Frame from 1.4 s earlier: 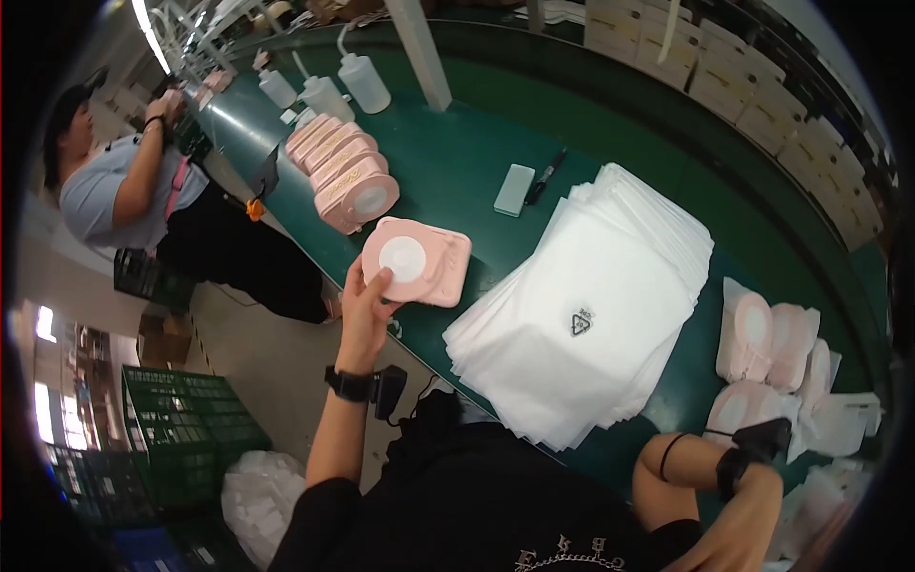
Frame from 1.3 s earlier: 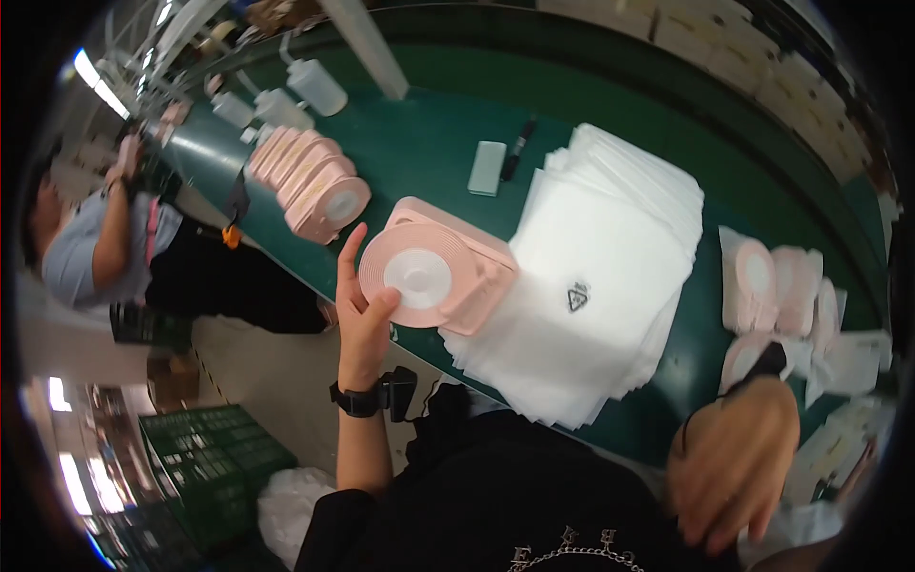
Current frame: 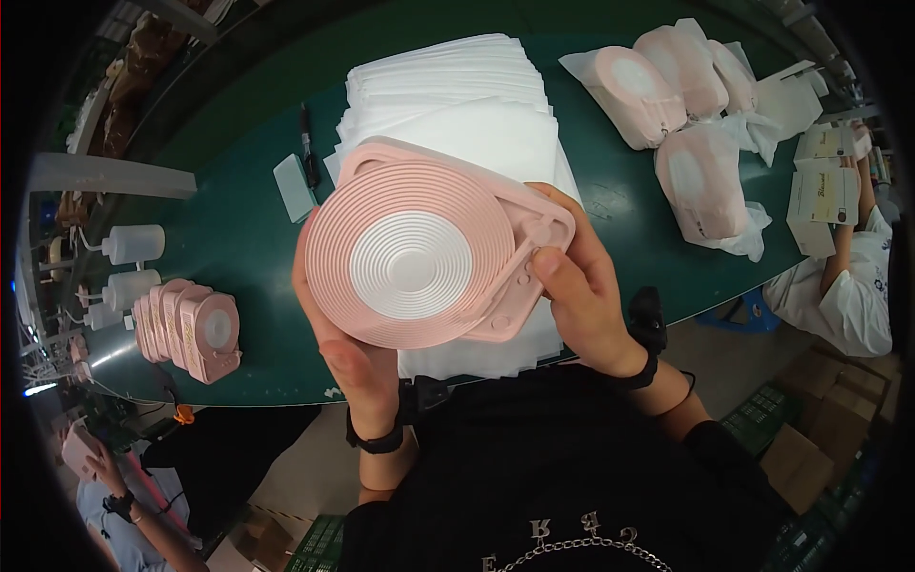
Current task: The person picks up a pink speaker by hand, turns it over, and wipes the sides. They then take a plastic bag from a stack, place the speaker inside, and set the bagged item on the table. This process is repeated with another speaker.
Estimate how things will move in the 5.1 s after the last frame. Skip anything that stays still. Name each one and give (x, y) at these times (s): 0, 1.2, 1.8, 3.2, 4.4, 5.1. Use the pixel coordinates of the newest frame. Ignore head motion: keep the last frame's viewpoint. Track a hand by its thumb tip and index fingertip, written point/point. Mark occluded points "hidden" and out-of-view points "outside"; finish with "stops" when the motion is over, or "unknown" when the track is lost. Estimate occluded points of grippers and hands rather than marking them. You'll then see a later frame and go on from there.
pink record-player speaker: (436, 246) (429, 386) (451, 408) (605, 158) (650, 255) (692, 283)
translucent white plastic bag: (465, 132) (465, 132) (465, 132) (465, 132) (465, 132) (446, 214)
left hand: (319, 336)/(308, 230) (295, 427)/(416, 272) (367, 350)/(470, 309) (337, 282)/(272, 239) (495, 242)/(487, 170) (511, 291)/(501, 286)
right hand: (534, 261)/(525, 184) (477, 425)/(443, 257) (494, 462)/(458, 302) (687, 205)/(648, 146) (687, 306)/(685, 238) (718, 296)/(711, 235)

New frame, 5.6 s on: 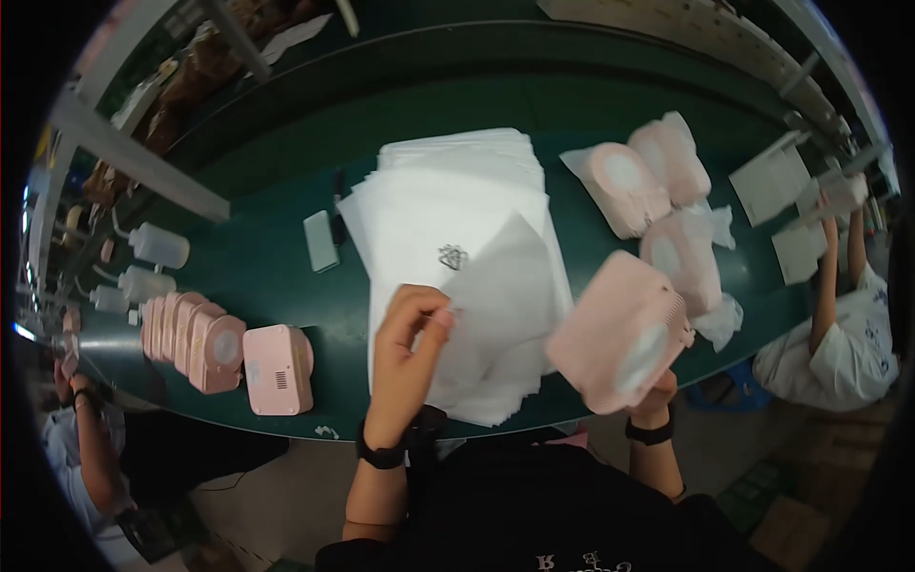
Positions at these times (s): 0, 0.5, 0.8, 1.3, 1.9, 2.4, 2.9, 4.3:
pink record-player speaker: (622, 333) (612, 299) (610, 303) (572, 319) (561, 299) (538, 320) (547, 293) (532, 301)
translucent white plastic bag: (472, 293) (472, 300) (470, 299) (476, 264) (489, 250) (483, 270) (491, 240) (486, 256)
left hand: (452, 317)/(454, 315) (433, 317)/(439, 314) (465, 329)/(460, 316) (490, 316)/(486, 306) (490, 363)/(493, 352) (511, 370)/(520, 363) unknown
right hand: (655, 375)/(632, 316) (627, 343)/(653, 290) (642, 341)/(636, 293) (620, 339)/(574, 327) (592, 329)/(557, 308) (576, 344)/(551, 311) (592, 312)/(575, 291) (578, 319)/(557, 300)

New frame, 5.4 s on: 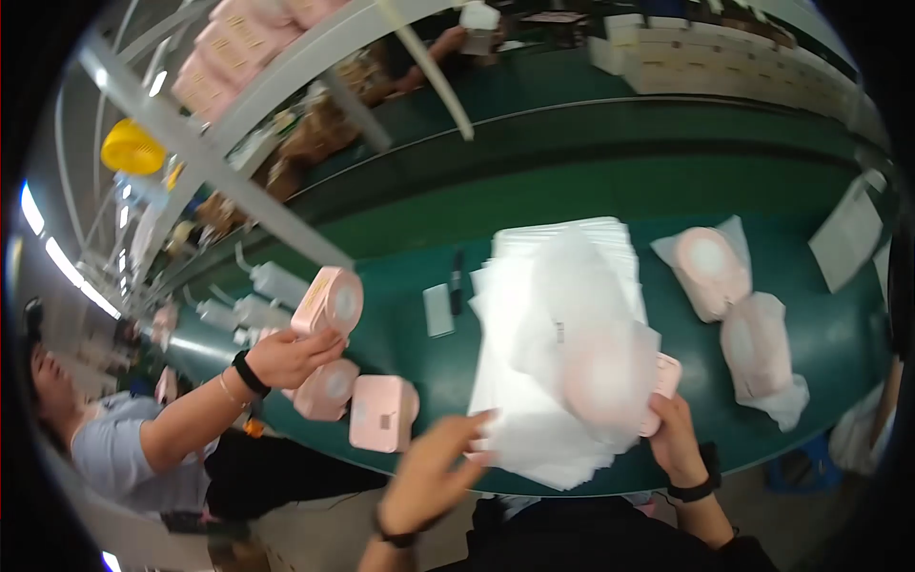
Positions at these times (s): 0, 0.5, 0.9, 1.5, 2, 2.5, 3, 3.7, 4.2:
pink record-player speaker: (618, 378) (618, 387) (655, 371) (558, 367) (458, 332) (310, 357) (608, 471) (753, 386) (826, 286)
translucent white plastic bag: (589, 332) (587, 348) (617, 335) (562, 358) (466, 348) (318, 361) (612, 469) (751, 384) (825, 285)
left hand: (492, 460)/(488, 417) (615, 438)/(602, 382) (628, 446)/(621, 436) (605, 429)/(598, 422) (368, 266)/(425, 267) (527, 386)/(516, 350) (572, 486)/(607, 459) (732, 419)/(723, 362) (725, 349)/(737, 329)
right hand: (655, 396)/(640, 377) (639, 417)/(645, 383) (680, 401)/(665, 374) (608, 385)/(593, 362) (510, 346)/(499, 339) (528, 406)/(542, 394) (645, 450)/(627, 428) (745, 413)/(781, 382) (830, 294)/(848, 275)

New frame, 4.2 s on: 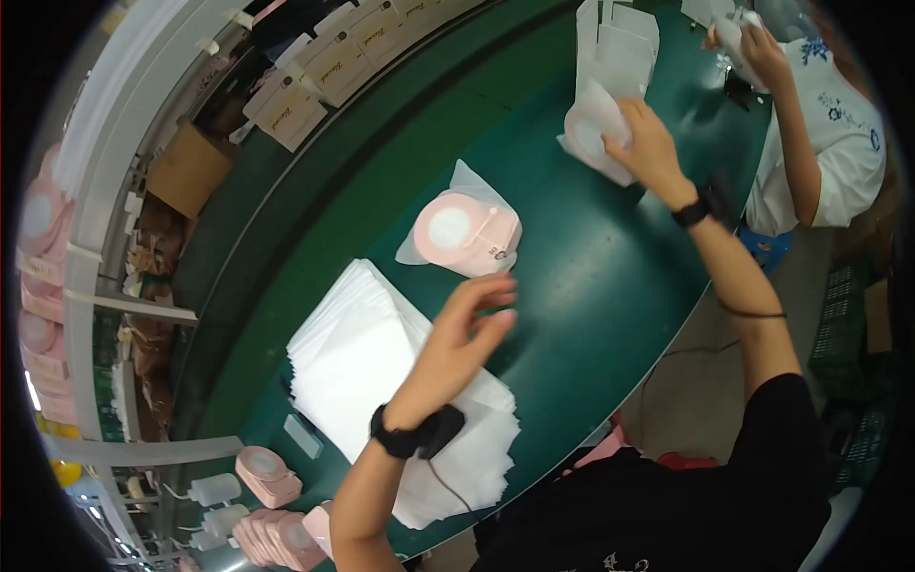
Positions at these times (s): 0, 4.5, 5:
pink record-player speaker: (600, 136) (577, 144) (577, 144)
translucent white plastic bag: (599, 136) (581, 144) (581, 144)

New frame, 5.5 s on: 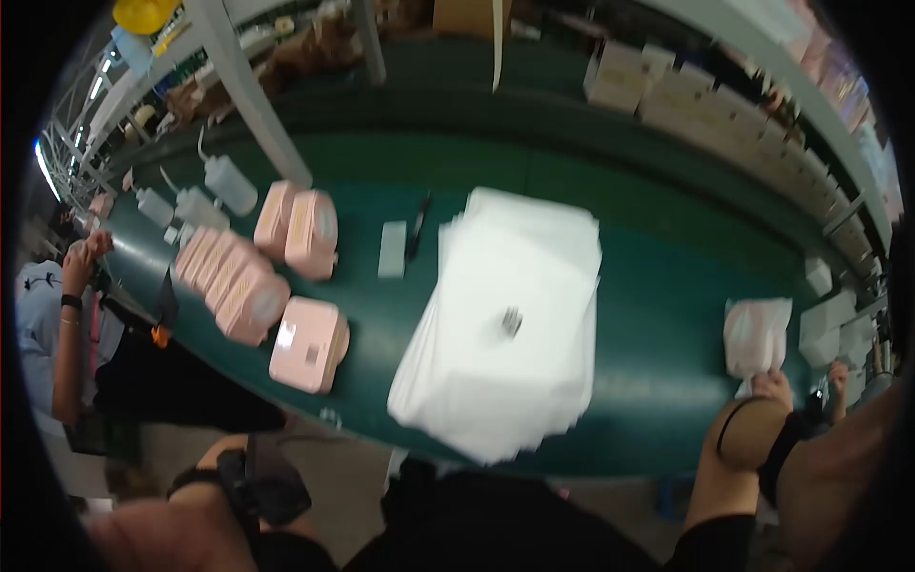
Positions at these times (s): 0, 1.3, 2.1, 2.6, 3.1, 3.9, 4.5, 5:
pink record-player speaker: (309, 345) (513, 370) (538, 343) (647, 338) (645, 335) (633, 399) (616, 392) (585, 359)
translucent white plastic bag: (508, 326) (508, 326) (508, 326) (508, 326) (508, 326) (593, 342) (605, 336) (601, 327)
left hand: (140, 551)/(73, 380) (457, 345)/(528, 334) (447, 315)/(470, 285) (543, 444)/(529, 299) (491, 400)/(501, 361) (553, 403)/(555, 387) (553, 352)/(560, 346) (541, 356)/(548, 346)

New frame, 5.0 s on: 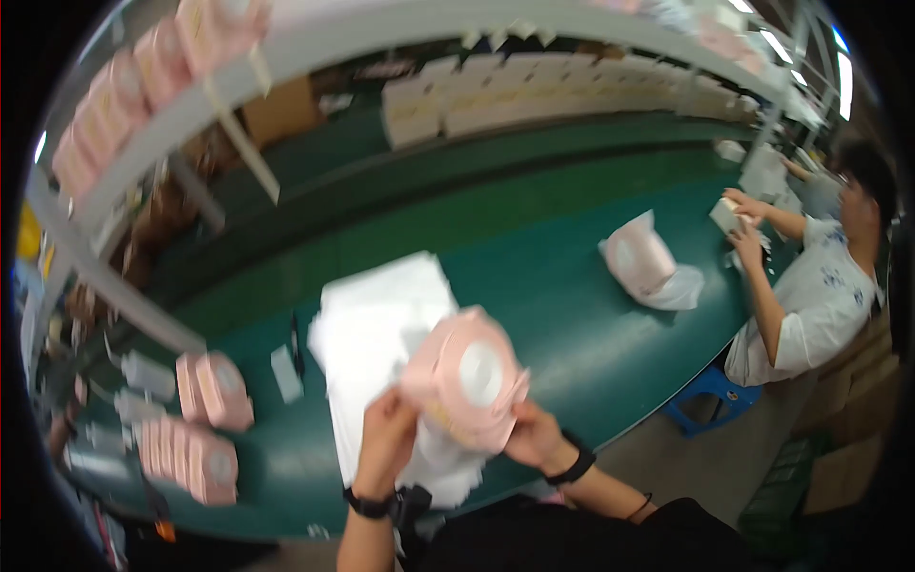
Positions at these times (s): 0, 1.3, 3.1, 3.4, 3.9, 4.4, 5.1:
pink record-player speaker: (465, 380) (472, 406) (382, 419) (444, 409) (655, 272) (602, 282) (602, 282)
translucent white plastic bag: (389, 369) (373, 377) (388, 407) (450, 412) (653, 270) (601, 280) (601, 280)
pink record-player speaker: (224, 390) (224, 390) (224, 390) (224, 390) (222, 391) (281, 427) (369, 396)
left hand: (420, 400)/(424, 388) (428, 407)/(434, 394) (427, 462)/(426, 400) (473, 409)/(467, 357) (225, 368)/(202, 363) (287, 458)/(238, 422) (308, 422)/(319, 387)
right hand: (516, 405)/(485, 377) (542, 395)/(511, 389) (492, 315)/(493, 315) (520, 368)/(496, 366) (669, 259)/(665, 259) (508, 336)/(496, 305) (438, 446)/(420, 365)

